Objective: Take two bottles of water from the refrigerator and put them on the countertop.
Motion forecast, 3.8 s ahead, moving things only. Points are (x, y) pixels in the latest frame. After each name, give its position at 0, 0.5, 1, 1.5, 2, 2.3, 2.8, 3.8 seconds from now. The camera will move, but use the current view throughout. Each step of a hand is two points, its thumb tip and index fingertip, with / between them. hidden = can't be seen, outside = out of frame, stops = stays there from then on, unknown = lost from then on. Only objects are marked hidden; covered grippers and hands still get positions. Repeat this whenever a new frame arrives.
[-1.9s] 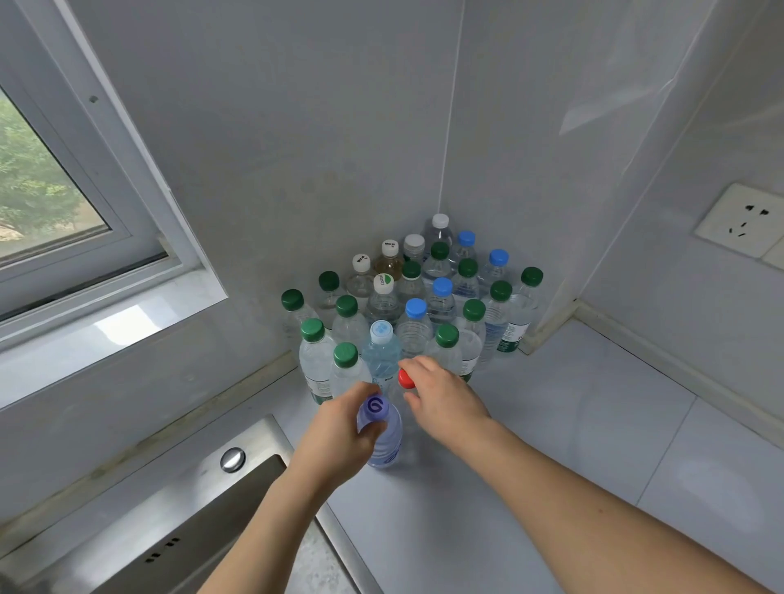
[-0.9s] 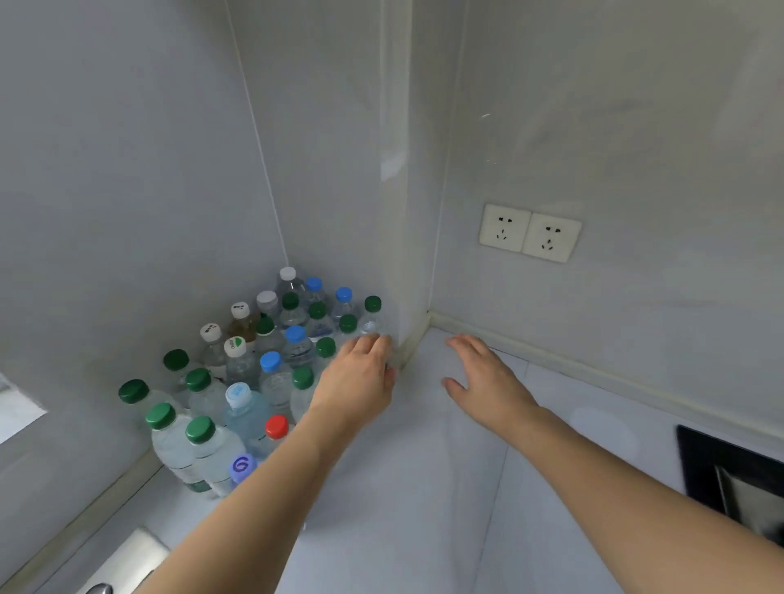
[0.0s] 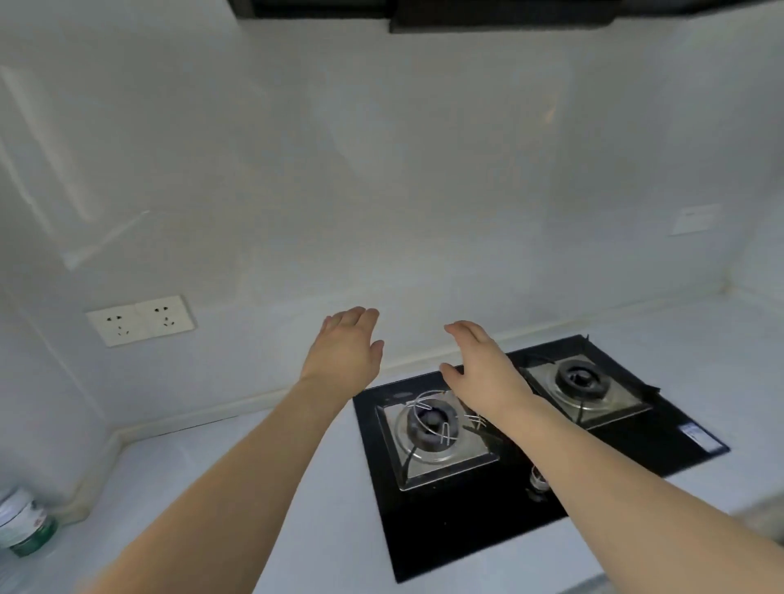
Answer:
left hand: (377, 336)/(374, 305) (647, 335)/(642, 299) outside outside outside outside outside unknown
right hand: (443, 362)/(445, 322) (746, 385)/(754, 338) outside outside outside outside unknown

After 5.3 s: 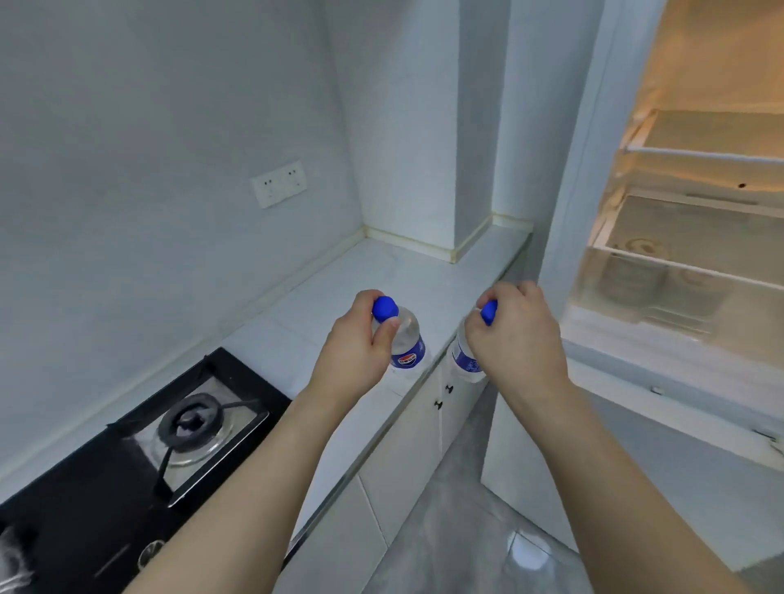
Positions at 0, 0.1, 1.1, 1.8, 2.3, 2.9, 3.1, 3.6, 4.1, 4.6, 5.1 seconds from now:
small water bottle with blue cap and blue label: (403, 340) (371, 352) outside outside outside hidden hidden hidden hidden hidden outside
small water bottle with blue cap and blue label: (470, 350) (435, 356) outside outside outside outside hidden hidden hidden hidden outside
left hand: (389, 315)/(385, 300) (351, 329)/(346, 314) outside unknown
right hand: (486, 307)/(484, 303) (444, 313)/(444, 308) outside outside unknown

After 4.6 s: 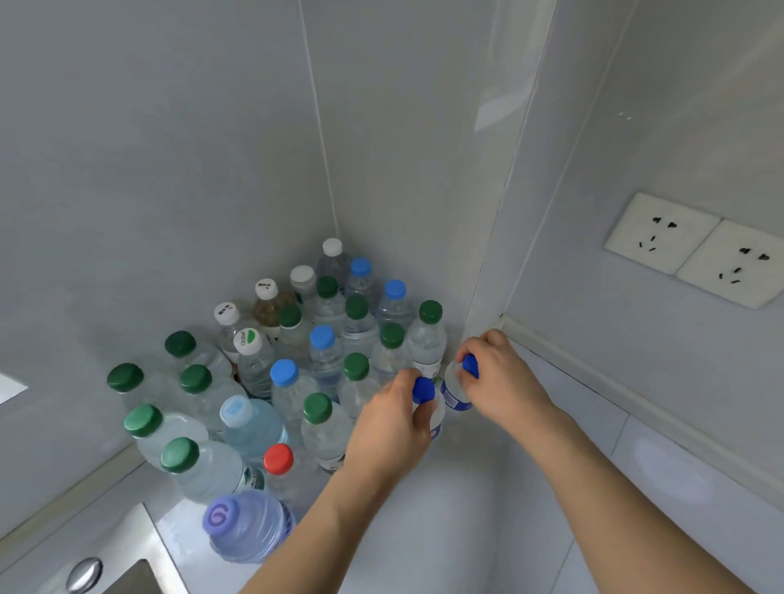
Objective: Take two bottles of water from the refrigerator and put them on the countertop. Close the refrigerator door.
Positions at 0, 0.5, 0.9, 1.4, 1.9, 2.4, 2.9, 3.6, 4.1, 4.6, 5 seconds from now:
small water bottle with blue cap and blue label: (430, 409) (439, 409) (436, 407) (408, 380) (408, 380) hidden hidden hidden hidden hidden hidden
small water bottle with blue cap and blue label: (457, 387) (459, 391) (454, 385) (450, 377) (446, 368) (446, 368) hidden hidden hidden hidden hidden
left hand: (427, 392)/(419, 380) (440, 391)/(437, 377) (442, 391)/(433, 375) (530, 400)/(518, 354) outside unknown
right hand: (462, 366)/(459, 358) (461, 367)/(455, 358) (468, 375)/(459, 342) (610, 441)/(624, 373) outside unknown

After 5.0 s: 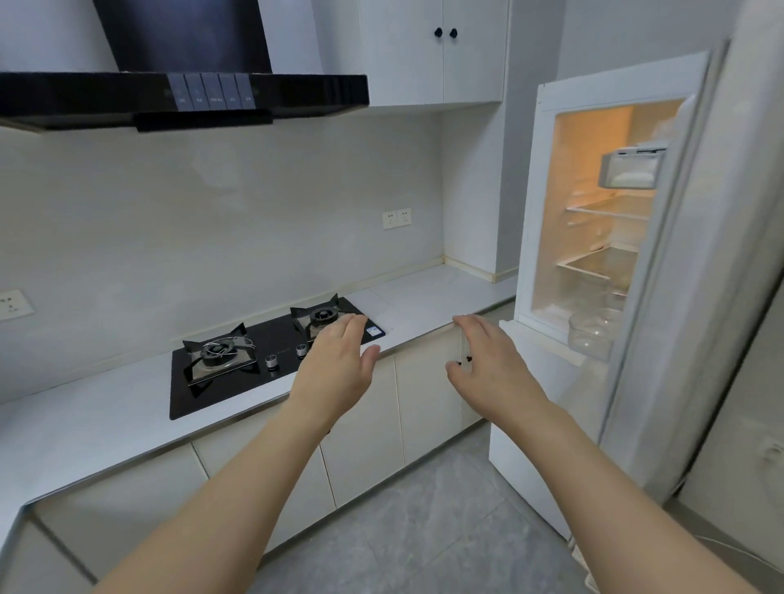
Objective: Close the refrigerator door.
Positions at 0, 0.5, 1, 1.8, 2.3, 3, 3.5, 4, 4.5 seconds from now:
white refrigerator door: (674, 294) (674, 294) (674, 294) (676, 295) (630, 274) (600, 252) (588, 236) (588, 224) (613, 217)
left hand: (372, 340)/(362, 314) (463, 322)/(443, 281) (722, 247)/(657, 173) (755, 245)/outside (609, 214)/(613, 141) (536, 174)/(508, 127) (514, 152)/(486, 121) (509, 150)/(486, 123) (519, 147)/(502, 123)
right hand: (453, 358)/(454, 314) (564, 318)/(556, 259) outside outside (658, 174)/(664, 113) (553, 169)/(562, 118) (538, 162)/(542, 124) (532, 158)/(535, 124) (541, 153)/(544, 124)

